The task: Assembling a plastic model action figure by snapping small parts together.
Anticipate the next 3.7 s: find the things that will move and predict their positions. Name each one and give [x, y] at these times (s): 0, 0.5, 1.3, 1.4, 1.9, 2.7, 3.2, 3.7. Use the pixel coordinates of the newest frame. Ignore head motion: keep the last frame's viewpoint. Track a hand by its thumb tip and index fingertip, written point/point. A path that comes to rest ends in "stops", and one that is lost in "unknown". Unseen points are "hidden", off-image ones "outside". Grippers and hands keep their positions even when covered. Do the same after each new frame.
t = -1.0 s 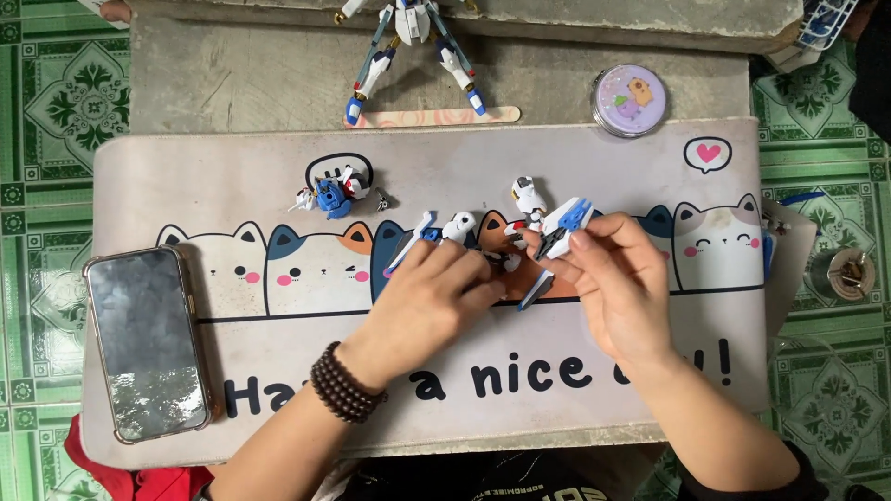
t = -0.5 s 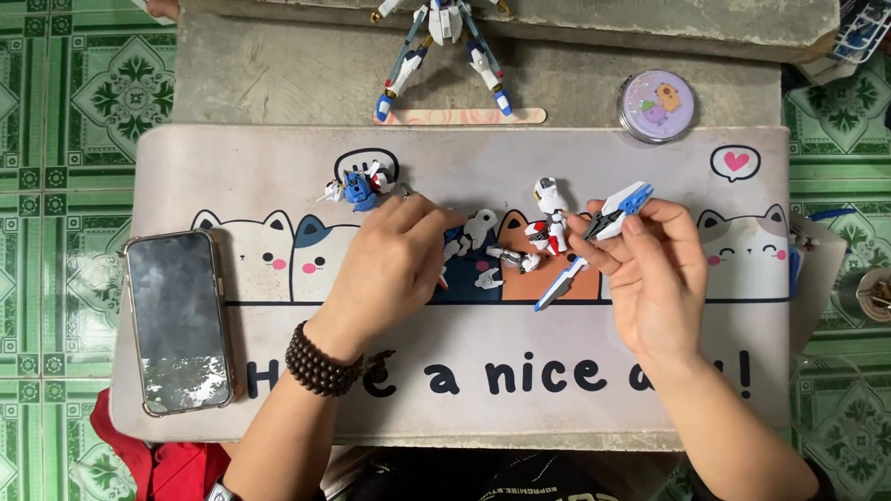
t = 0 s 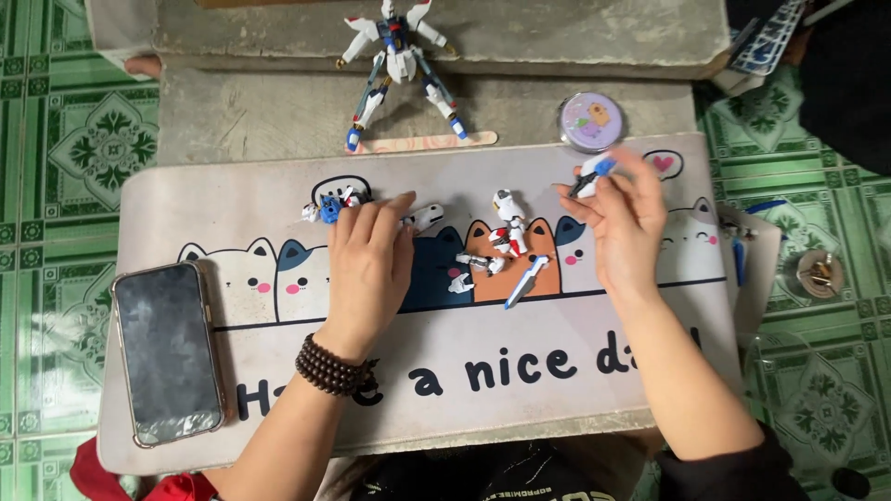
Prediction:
white and blue model armor part: [590, 175] [569, 183] [565, 199] [565, 199] [520, 154] [525, 142] [497, 226] [484, 251]
long blue and white model blade: [381, 242] [381, 242] [360, 246] [357, 247] [346, 249] [367, 222] stops
white model limb piece: [425, 217] [417, 229] [402, 249] stops
small white and red model piece: [461, 283] [461, 283] [461, 283] [461, 283] [461, 283] [462, 270] [463, 262] [472, 271]
left hand: [401, 228]/[412, 198] [451, 265]/[457, 256] [366, 242]/[375, 215] [383, 243]/[385, 223] [290, 225]/[305, 193] [444, 259]/[442, 259] [455, 258]/[460, 244] [465, 263]/[471, 257]
right hand: [605, 180]/[616, 154] [571, 194]/[576, 168] [568, 208]/[565, 181] [564, 207]/[563, 179] [523, 169]/[515, 137] [534, 149]/[524, 133] [502, 245]/[503, 195] [488, 278]/[484, 238]

